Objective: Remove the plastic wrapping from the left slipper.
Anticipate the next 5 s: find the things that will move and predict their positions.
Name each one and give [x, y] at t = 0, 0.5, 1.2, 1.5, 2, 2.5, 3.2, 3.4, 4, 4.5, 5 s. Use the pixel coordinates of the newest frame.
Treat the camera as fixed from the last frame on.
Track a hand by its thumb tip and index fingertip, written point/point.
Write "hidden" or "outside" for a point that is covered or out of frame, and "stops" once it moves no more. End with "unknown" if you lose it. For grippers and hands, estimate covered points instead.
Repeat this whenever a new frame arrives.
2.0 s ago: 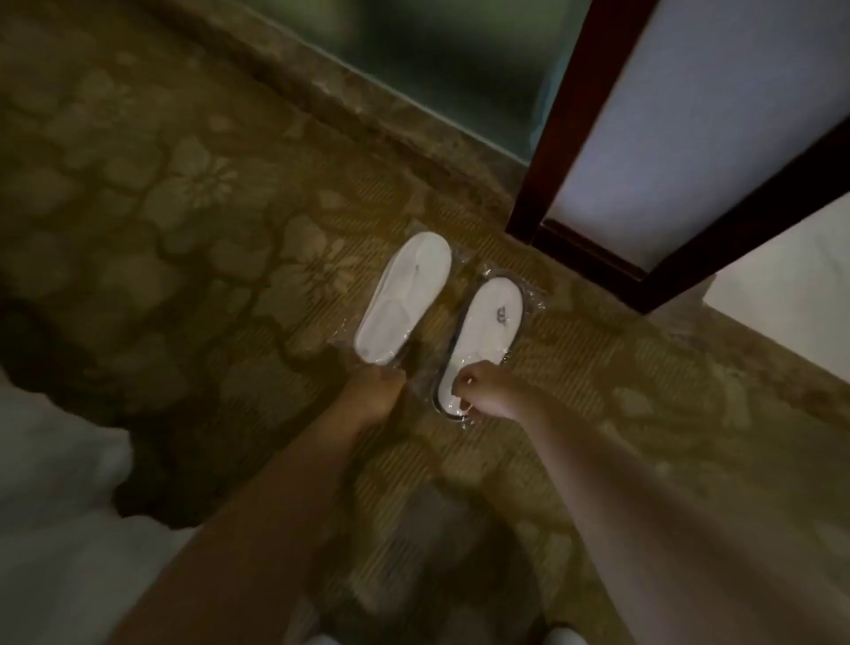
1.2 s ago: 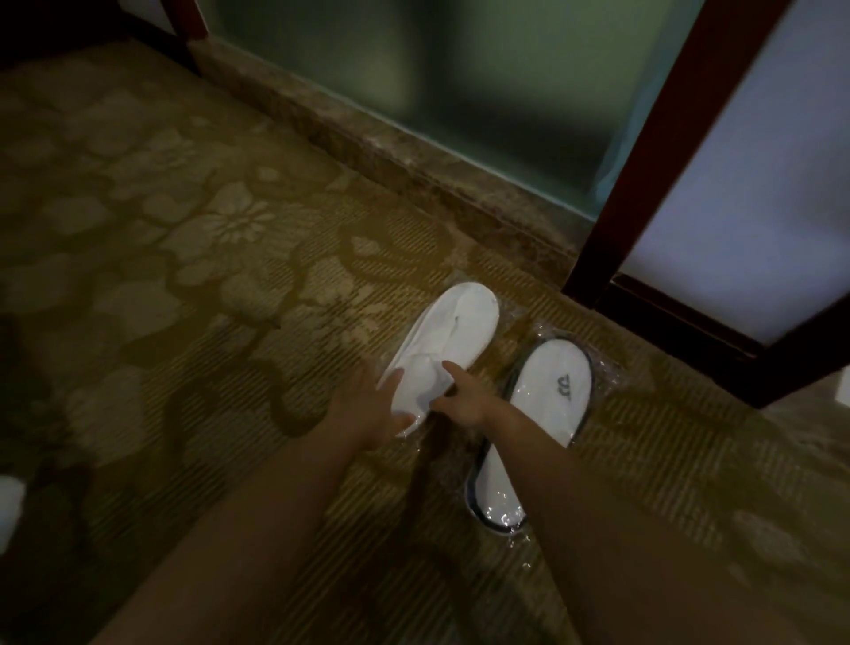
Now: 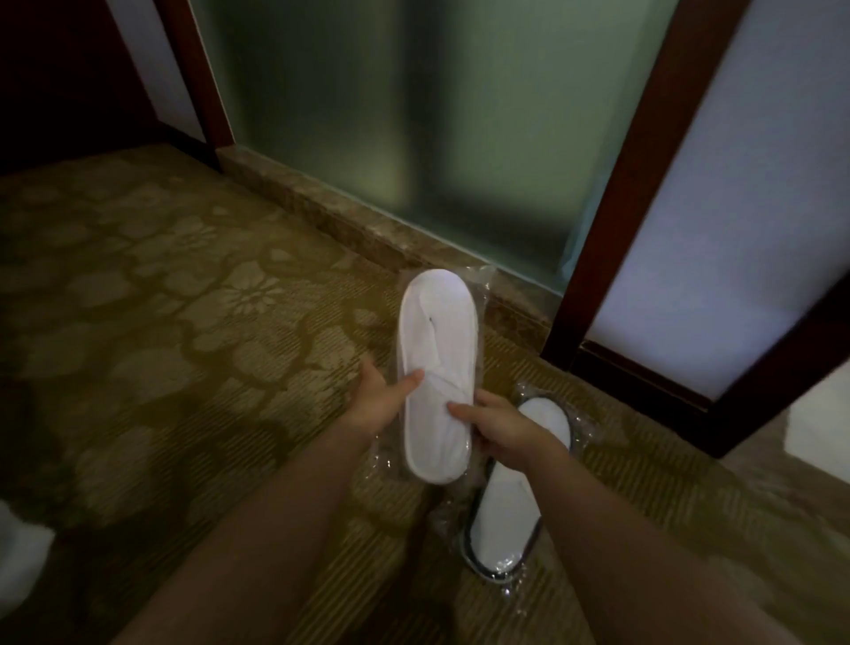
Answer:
white slipper with folded upper: [438, 372] [441, 358] [424, 415] [417, 418] [368, 437] [363, 444] [379, 447] [378, 445] [375, 442] [385, 444] [392, 449]
clear plastic wrapper: [436, 372] [438, 350] [427, 414] [420, 416] [379, 431] [371, 440] [398, 436] [399, 433] [397, 435] [395, 444] [398, 452]
left hand: [425, 369]/[374, 352] [431, 323]/[423, 314] [450, 370]/[435, 363] [434, 333]/[427, 347] [399, 335]/[393, 356] [400, 346]/[392, 372] [425, 365]/[416, 383] [423, 363]/[416, 373] [421, 365]/[415, 372] [429, 360]/[429, 376] [427, 363]/[419, 400]
right hand: [442, 406]/[442, 395] [447, 395]/[442, 363] [493, 318]/[549, 275] [470, 334]/[521, 271] [477, 364]/[473, 307] [460, 354]/[460, 352] [520, 328]/[513, 338] [537, 332]/[527, 342] [534, 324]/[529, 315] [479, 367]/[475, 365] [458, 381]/[462, 394]

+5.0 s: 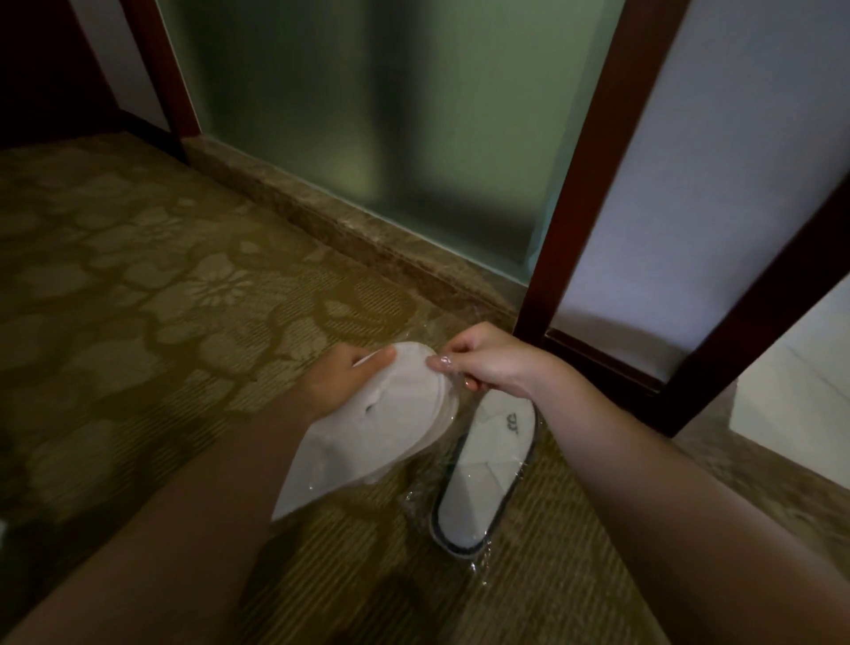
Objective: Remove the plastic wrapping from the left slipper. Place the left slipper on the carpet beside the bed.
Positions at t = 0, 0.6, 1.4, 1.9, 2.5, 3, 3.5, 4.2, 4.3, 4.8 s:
white slipper with folded upper: [361, 428] [401, 396] [507, 353] [550, 338] [516, 354] [483, 370] [465, 378] [401, 386] [379, 397] [281, 449]
white slipper with flower logo: hidden hidden hidden [525, 361] [498, 381] [481, 407] [461, 417] [335, 421] [316, 422] [213, 426]
clear plastic wrapper: [365, 428] [381, 426] [369, 418] [364, 396] [394, 414] [395, 384] stops
left hand: [395, 344]/[388, 382] [385, 373]/[358, 410] [337, 397]/[338, 402] [328, 387]/[329, 392] [379, 362]/[376, 361] [373, 342]/[369, 336] [392, 348]/[388, 353] [414, 341]/[400, 339] [397, 352]/[381, 344] [249, 366]/[253, 369]
right hand: [424, 361]/[430, 375] [479, 325]/[483, 332] [593, 323]/[596, 336] [620, 379]/[618, 402] [585, 389]/[576, 399] [566, 378]/[561, 390] [549, 360]/[545, 368] [460, 309]/[464, 311] [430, 324]/[442, 329] [342, 375]/[351, 375]

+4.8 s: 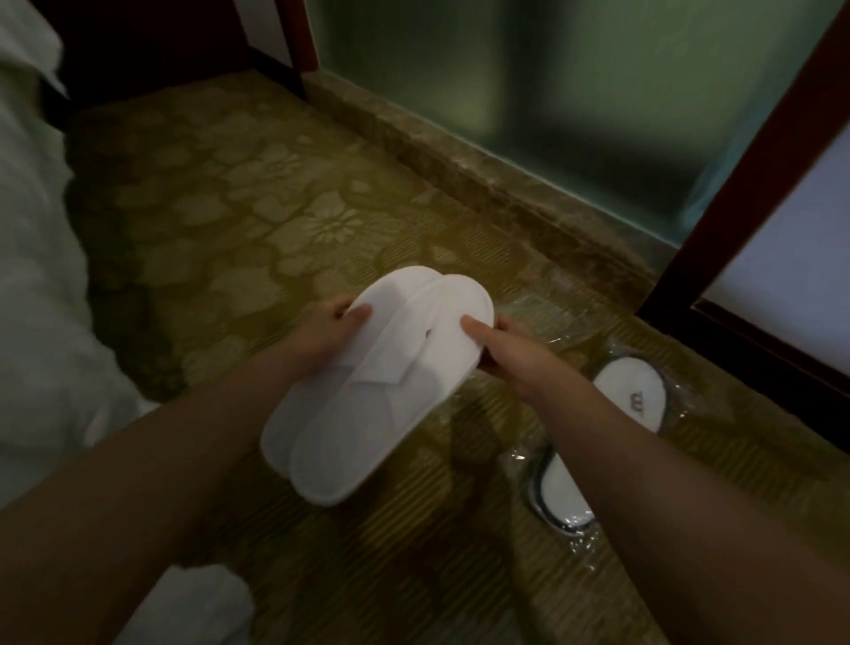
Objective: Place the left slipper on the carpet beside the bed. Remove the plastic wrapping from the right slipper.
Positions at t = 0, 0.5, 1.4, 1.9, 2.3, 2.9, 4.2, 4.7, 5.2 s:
white slipper with folded upper: [394, 388] [306, 475] [303, 517] [366, 511] stops
white slipper with flower logo: [343, 356] [280, 404] [289, 433] [323, 419] stops
dark-trimmed white slipper: [600, 439] [600, 439] [600, 439] [600, 439] [600, 439] [608, 445] [656, 438] [621, 358] [535, 306]
clear plastic wrapper: [600, 439] [600, 439] [600, 439] [600, 439] [600, 439] [608, 445] [657, 438] [623, 358] [539, 295]
left hand: [369, 301]/[371, 305] [303, 353]/[304, 355] [310, 423]/[293, 395] [377, 378]/[363, 360] [529, 383]/[512, 371] [619, 415]/[593, 401] [671, 402]/[635, 390] [583, 291]/[543, 277] [535, 206]/[534, 219]
right hand: [460, 323]/[467, 324] [393, 416]/[391, 407] [410, 465]/[427, 486] [443, 416]/[447, 431] [571, 390]/[569, 405] [672, 421]/[681, 419] [686, 397]/[689, 409] [639, 304]/[646, 298] [545, 265]/[566, 226]

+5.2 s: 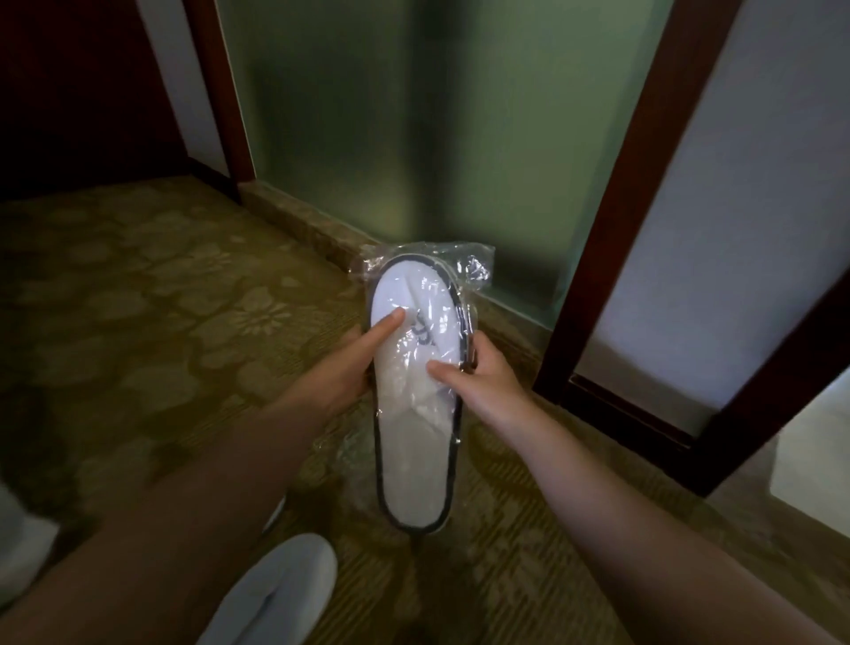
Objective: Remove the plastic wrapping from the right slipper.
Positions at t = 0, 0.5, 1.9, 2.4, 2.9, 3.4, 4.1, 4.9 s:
dark-trimmed white slipper: [418, 392] [365, 425] [367, 444] [369, 437] [362, 446] [370, 449] [380, 454] [478, 410]
clear plastic wrapper: [420, 383] [365, 416] [375, 429] [386, 424] [375, 435] [375, 443] [386, 448] [427, 439]
left hand: [412, 315]/[420, 322] [374, 310]/[388, 339] [413, 356]/[412, 359] [408, 354]/[403, 359] [409, 384]/[393, 380] [416, 390]/[398, 383] [432, 414]/[422, 384] [389, 440]/[362, 442]
right hand: [424, 359]/[441, 327] [458, 319]/[465, 263] [529, 326]/[518, 325] [539, 350]/[533, 348] [445, 358]/[440, 358] [474, 355]/[457, 364] [453, 387]/[451, 395] [582, 358]/[571, 372]

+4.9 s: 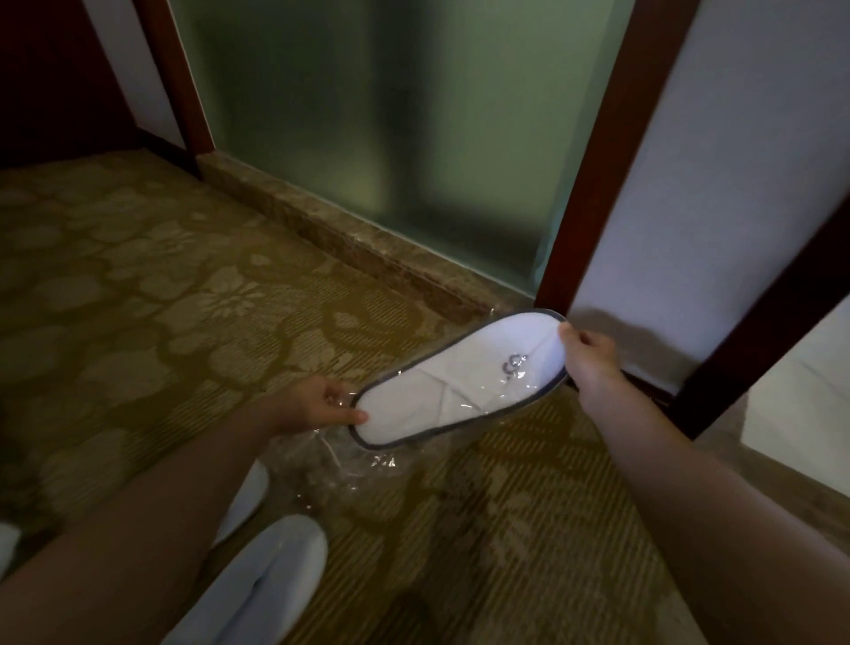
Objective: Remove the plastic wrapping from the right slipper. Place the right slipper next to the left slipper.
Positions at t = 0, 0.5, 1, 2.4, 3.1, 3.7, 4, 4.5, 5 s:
dark-trimmed white slipper: [462, 380] [550, 368] [554, 342] [508, 430] [452, 400] [457, 397] [477, 417] [451, 448] [399, 592]
dark-trimmed white slipper: hidden hidden hidden hidden hidden [403, 406] [387, 418] [375, 456] [278, 568]
clear plastic wrapper: [409, 412] [374, 424] [423, 419] [517, 402] stops
left hand: [372, 417]/[344, 420] [343, 416]/[315, 421] [404, 416]/[388, 423] [483, 398]/[462, 372] [439, 341]/[433, 353] [404, 352]/[401, 353] [373, 366]/[371, 373] [354, 413]/[346, 414] [250, 484]/[248, 489]
right hand: [565, 322]/[555, 337] [660, 379]/[647, 390] [647, 404]/[633, 420] [596, 359]/[588, 380] [480, 327]/[512, 319] [459, 356]/[462, 365] [480, 380]/[491, 386] [454, 416]/[468, 410] [405, 526]/[418, 521]

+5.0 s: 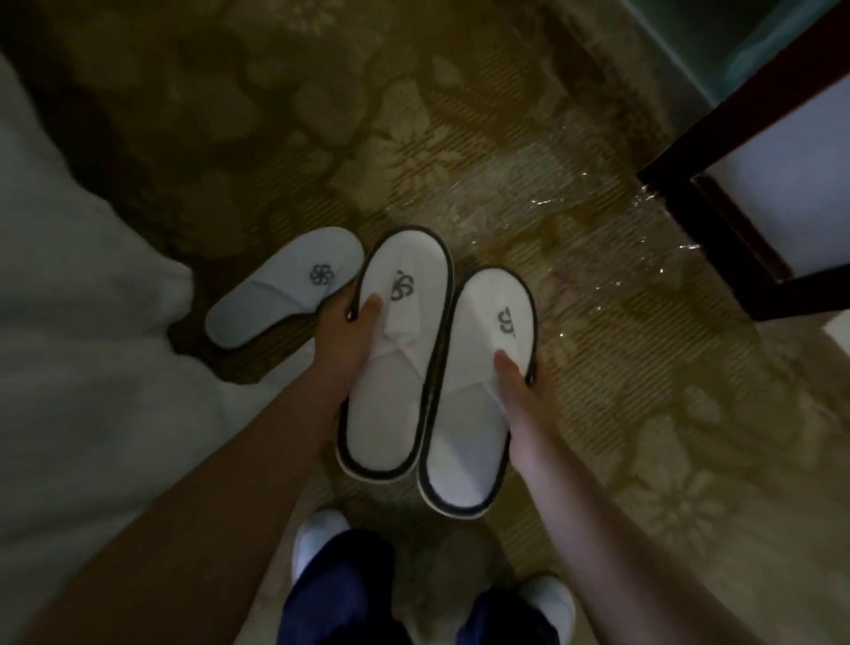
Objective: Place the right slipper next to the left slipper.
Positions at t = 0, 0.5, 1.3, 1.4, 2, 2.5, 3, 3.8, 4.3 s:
dark-trimmed white slipper: [478, 391] [426, 450] hidden hidden hidden hidden hidden hidden outside
dark-trimmed white slipper: [394, 352] [219, 415] hidden hidden hidden hidden hidden hidden outside
left hand: [375, 292]/[368, 286] [134, 268]/[171, 294] unknown
right hand: [494, 356]/[501, 345] [441, 363]/[477, 333] unknown

